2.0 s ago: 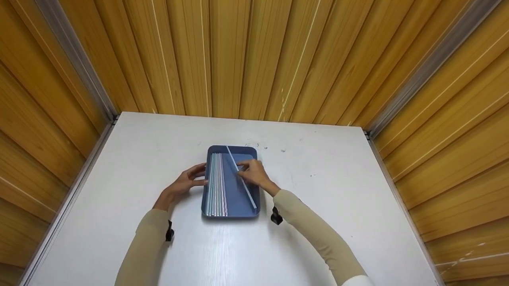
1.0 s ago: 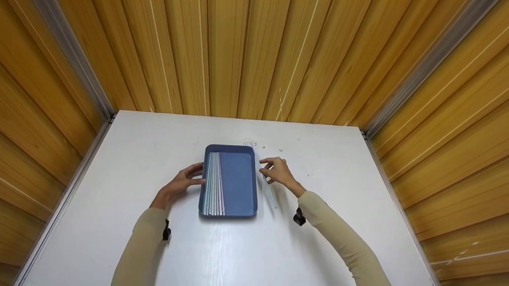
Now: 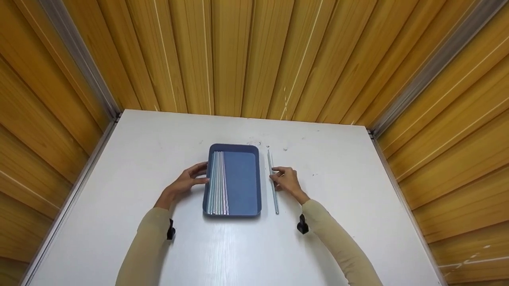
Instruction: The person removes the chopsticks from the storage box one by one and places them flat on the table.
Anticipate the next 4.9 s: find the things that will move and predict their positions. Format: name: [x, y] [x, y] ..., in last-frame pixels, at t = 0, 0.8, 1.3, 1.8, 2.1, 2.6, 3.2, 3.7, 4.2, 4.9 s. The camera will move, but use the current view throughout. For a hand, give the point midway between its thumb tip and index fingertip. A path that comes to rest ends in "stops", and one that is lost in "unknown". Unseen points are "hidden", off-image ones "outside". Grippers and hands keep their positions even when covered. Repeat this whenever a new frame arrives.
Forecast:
lavender chopstick: [226, 183] [226, 183] [226, 183] [226, 183] [226, 183] [226, 183] [226, 183] [230, 183] [236, 184] [237, 179]
right hand: [275, 175] [272, 177] [276, 172] [266, 159] [249, 160] [230, 175] [229, 175] [231, 177] [236, 178] [237, 173]

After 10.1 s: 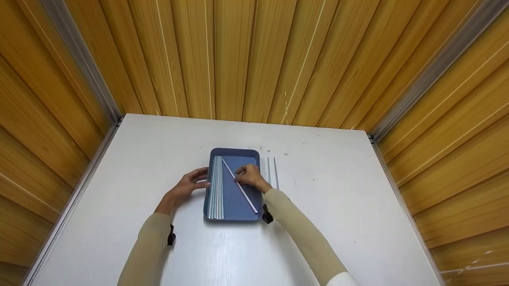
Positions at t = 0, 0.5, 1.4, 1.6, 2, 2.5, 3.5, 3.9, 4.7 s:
pink chopstick: [239, 186] [239, 186] [240, 186] [240, 184] [247, 183] [260, 184] [288, 189] [290, 191] [285, 188]
right hand: [239, 179] [239, 181] [239, 180] [240, 179] [246, 177] [260, 176] [290, 181] [292, 182] [287, 180]

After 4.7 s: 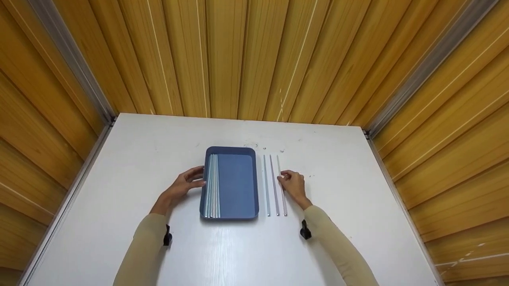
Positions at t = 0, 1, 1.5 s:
right hand: [284, 178] [279, 163] [248, 157]

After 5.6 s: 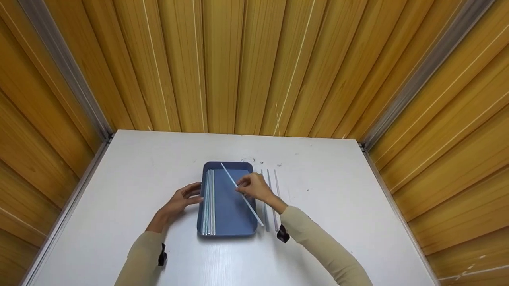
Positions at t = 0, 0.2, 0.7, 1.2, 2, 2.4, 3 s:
light blue chopstick: [242, 194] [250, 193] [266, 193] [274, 193] [288, 199] stops
right hand: [241, 189] [249, 189] [264, 185] [275, 186] [290, 193] stops

